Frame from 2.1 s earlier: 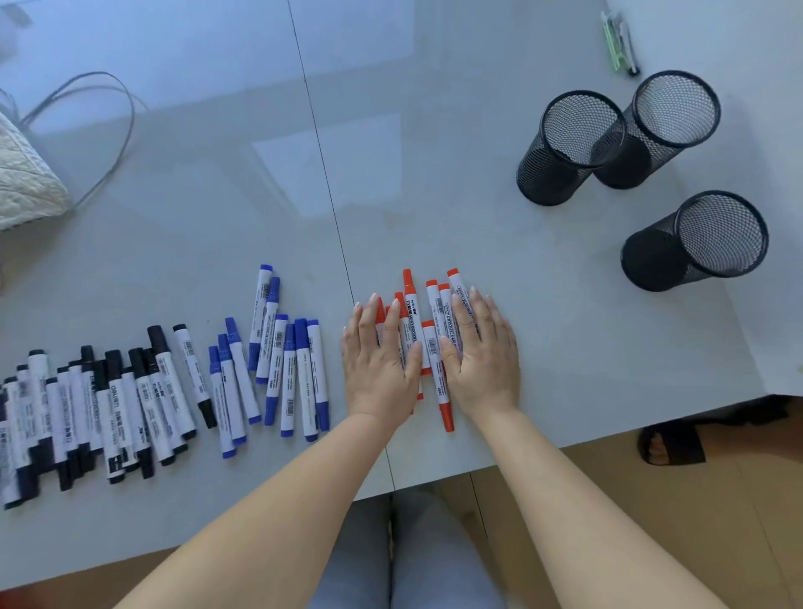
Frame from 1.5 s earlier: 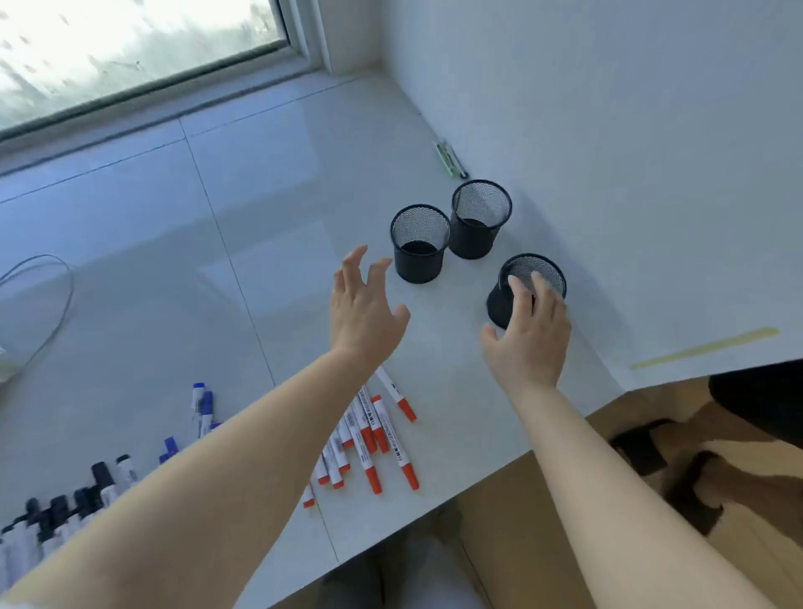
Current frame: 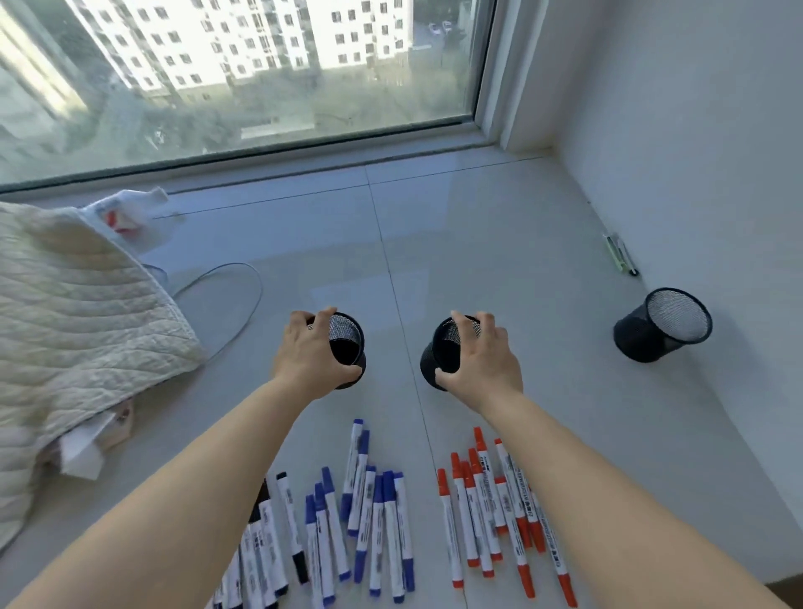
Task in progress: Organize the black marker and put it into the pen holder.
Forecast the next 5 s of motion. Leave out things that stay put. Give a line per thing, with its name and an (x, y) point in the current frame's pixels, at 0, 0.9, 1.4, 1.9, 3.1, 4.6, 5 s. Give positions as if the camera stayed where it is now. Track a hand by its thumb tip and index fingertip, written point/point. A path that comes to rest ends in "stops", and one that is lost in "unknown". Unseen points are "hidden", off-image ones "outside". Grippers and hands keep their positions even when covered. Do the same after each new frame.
black mesh pen holder: (339, 349) (289, 369) (278, 371) stops
black mesh pen holder: (450, 353) (409, 346) stops
black mesh pen holder: (662, 324) (662, 324) (662, 324) (662, 324) (532, 346) (518, 356) (518, 356)
left hand: (356, 364)/(332, 305) (308, 382)/(279, 329) (324, 362)/(300, 319) (475, 407)/(457, 376) (469, 415)/(444, 385) (468, 498)/(434, 469) (473, 492)/(427, 464)
right hand: (437, 367)/(457, 311) (396, 361)/(407, 307) (393, 353)/(418, 302) (605, 341)/(618, 297) (515, 365)/(511, 308) (520, 485)/(536, 454) (504, 484)/(528, 442)

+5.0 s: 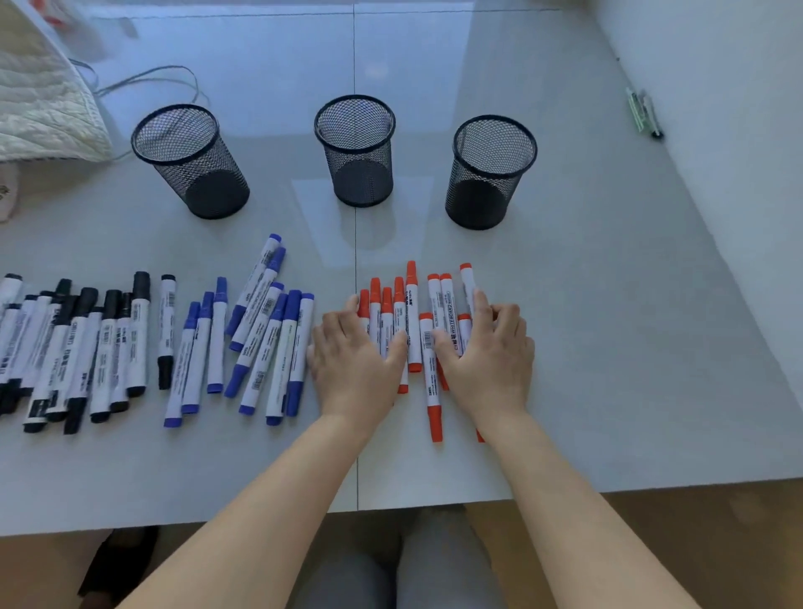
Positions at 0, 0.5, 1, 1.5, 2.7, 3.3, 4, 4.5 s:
bunch of red markers: (373, 320) (373, 340) (373, 320) (363, 288) (466, 60) (473, 133) (476, 167) (476, 167)
bunch of red markers: (464, 311) (461, 333) (470, 308) (472, 296) (543, 102) (522, 145) (516, 168) (516, 168)
left hand: (399, 328)/(350, 293) (396, 330)/(362, 321) (391, 318)/(377, 326) (377, 287)/(379, 285) (494, 44)/(486, 67) (493, 101)/(481, 92) (421, 254)/(411, 232) (402, 314)/(371, 283)
right hand: (439, 326)/(481, 288) (440, 328)/(477, 306) (460, 311)/(481, 311) (465, 317)/(474, 330) (511, 84)/(508, 102) (523, 105)/(533, 108) (460, 270)/(456, 267) (416, 338)/(433, 289)

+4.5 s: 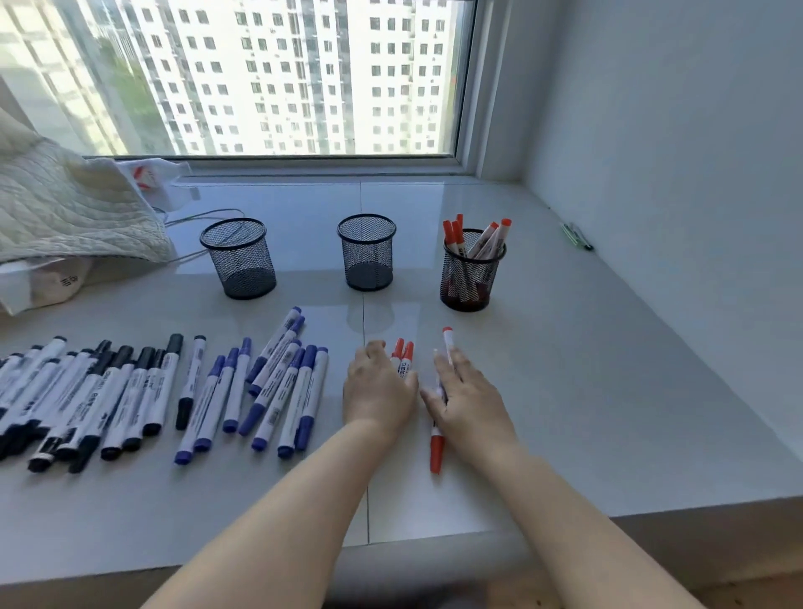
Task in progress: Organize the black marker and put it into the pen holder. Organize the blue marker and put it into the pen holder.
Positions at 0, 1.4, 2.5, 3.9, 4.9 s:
pair of red markers: (400, 367) (431, 196) (455, 236) hidden hidden
pair of red markers: (443, 399) (521, 201) (491, 236) hidden hidden
bunch of blue markers: (215, 401) (215, 401) (215, 401) (241, 370) (242, 374)
bunch of blue markers: (297, 399) (297, 399) (297, 399) (331, 390) (368, 369)
left hand: (407, 366)/(379, 343) (445, 175)/(450, 197) (440, 256)/(433, 238) (250, 378)/(217, 367) (252, 367)/(249, 388)
right hand: (421, 384)/(433, 344) (510, 177)/(490, 193) (478, 245)/(500, 232) (303, 367)/(334, 354) (344, 373)/(361, 377)

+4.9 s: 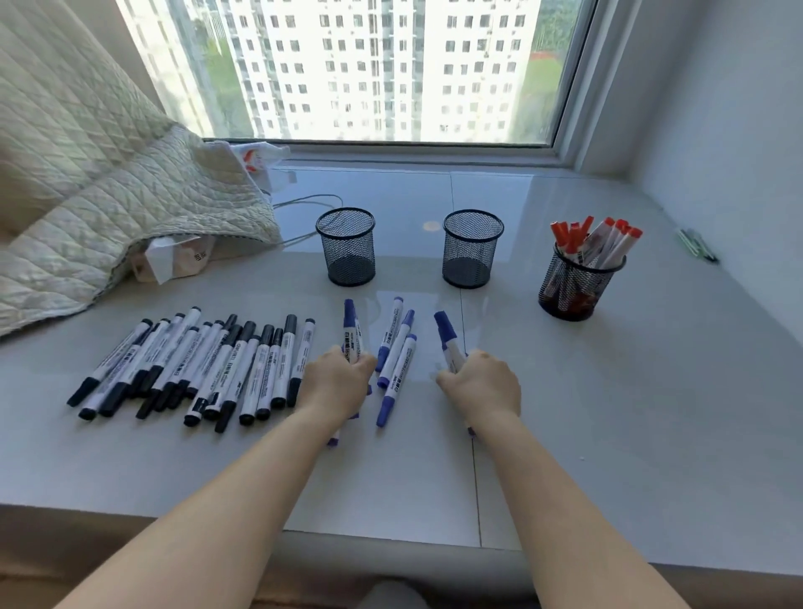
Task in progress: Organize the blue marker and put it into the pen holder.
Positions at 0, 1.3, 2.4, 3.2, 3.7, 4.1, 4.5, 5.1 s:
black mesh pen holder: (470, 249) (470, 256) (478, 292) stops
bunch of blue markers: (350, 358) (411, 202) (441, 252) (452, 264) (452, 264) (452, 264) hidden hidden
bunch of blue markers: (457, 364) (507, 219) (486, 273) (487, 263) (487, 263) (487, 263) hidden hidden
blue marker: (390, 334) (390, 334) (390, 334) (390, 334) (385, 331) (372, 351) (403, 253) (438, 226)
pair of blue markers: (397, 365) (397, 365) (397, 365) (397, 365) (401, 365) (431, 355) (509, 249) (517, 216)
left hand: (361, 353)/(355, 371) (429, 178)/(425, 195) (458, 234)/(448, 237) (361, 275)/(371, 276) (386, 315)/(375, 317) (368, 329)/(374, 323) (388, 260)/(401, 237) (431, 234)/(438, 214)
right hand: (444, 368)/(461, 375) (486, 220)/(494, 225) (484, 240)/(490, 245) (429, 297)/(425, 292) (397, 328)/(422, 320) (433, 354)/(441, 347) (481, 228)/(495, 247) (510, 185)/(507, 201)

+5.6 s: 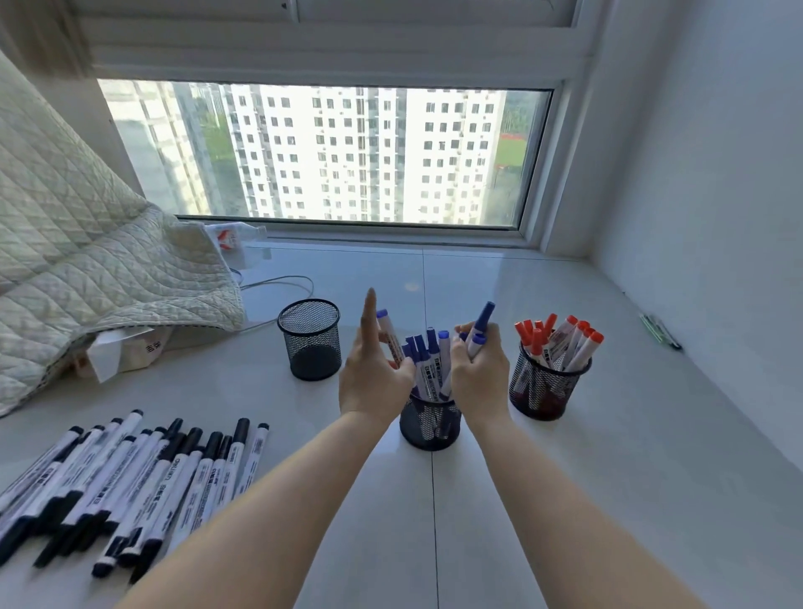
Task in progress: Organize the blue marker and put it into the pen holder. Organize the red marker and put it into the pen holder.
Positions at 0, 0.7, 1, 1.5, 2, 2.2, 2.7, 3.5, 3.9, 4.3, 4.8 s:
black mesh pen holder: (311, 339) (311, 339) (311, 339) (311, 339) (311, 339) (311, 339) (311, 339) (311, 339) (311, 339) (307, 344) (305, 414)
blue marker: (395, 348) (425, 371) hidden hidden hidden hidden hidden hidden hidden hidden hidden
pair of blue markers: (470, 348) (469, 368) hidden hidden hidden hidden hidden hidden hidden hidden hidden
bunch of black markers: (161, 502) (161, 502) (161, 502) (161, 502) (164, 505) (166, 501) (191, 498) (228, 465) (239, 436) (242, 437) (207, 412)
bunch of black markers: (231, 472) (231, 472) (231, 472) (231, 472) (222, 487) (222, 485) (247, 492) (317, 344) (322, 267) (331, 300) (343, 365)
left hand: (410, 356)/(377, 284) (429, 368)/(420, 353) (443, 378)/(445, 351) (326, 423)/(328, 400) (180, 456)/(166, 443) (199, 457)/(169, 440) (213, 457)/(177, 457) (239, 442)/(224, 444) (248, 404)/(233, 420) (250, 405)/(233, 420) (224, 386)/(215, 392)
right hand: (458, 336)/(461, 331) (464, 362)/(470, 338) (483, 363)/(493, 348) (357, 394)/(360, 368) (245, 438)/(272, 433) (218, 451)/(262, 430) (253, 461)/(279, 434) (312, 335)/(318, 340) (312, 254)/(313, 260) (318, 300)/(319, 300) (331, 364)/(329, 356)

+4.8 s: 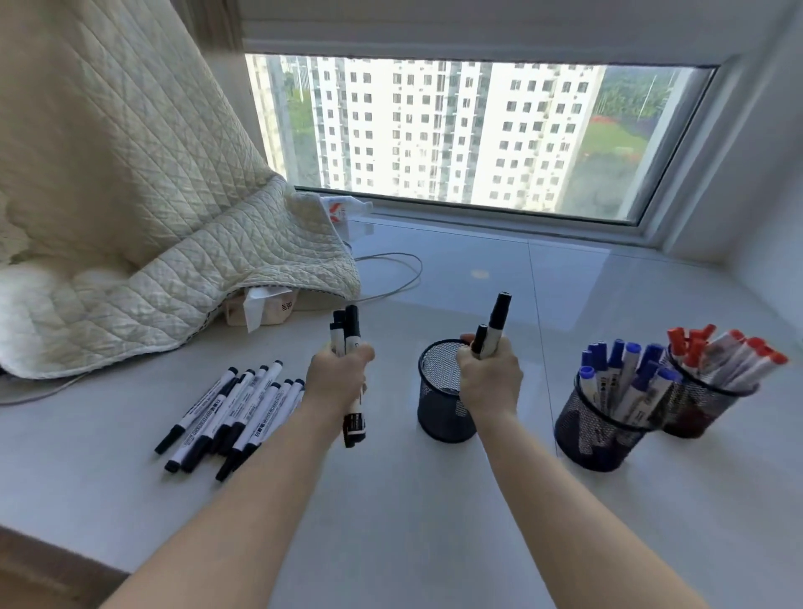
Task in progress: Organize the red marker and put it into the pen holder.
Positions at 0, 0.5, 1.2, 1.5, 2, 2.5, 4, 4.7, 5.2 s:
black mesh pen holder: (448, 392) (480, 434) stops
bunch of black markers: (350, 374) (422, 354) (458, 375) (463, 386) (464, 390) (464, 390) (464, 390) hidden hidden
bunch of black markers: (486, 349) (485, 400) (505, 394) (503, 393) (500, 390) (500, 390) (500, 390) hidden hidden
bunch of black markers: (205, 418) (205, 418) (205, 418) (205, 418) (205, 418) (207, 407) (213, 422) (400, 350) (419, 346)
bunch of black markers: (271, 424) (271, 424) (271, 424) (271, 424) (271, 424) (293, 433) (397, 418) (549, 348) (524, 378)
left hand: (367, 352)/(361, 357) (439, 316)/(435, 329) (471, 348)/(437, 324) (467, 346)/(467, 340) (305, 370)/(299, 349) (217, 394)/(199, 391) (224, 410)/(210, 423) (425, 326)/(424, 347) (434, 317)/(433, 333)
right hand: (465, 346)/(463, 338) (475, 372)/(480, 367) (493, 368)/(512, 353) (496, 356)/(500, 350) (387, 397)/(390, 370) (288, 408)/(326, 399) (369, 415)/(386, 420) (506, 331)/(501, 334) (512, 342)/(526, 335)

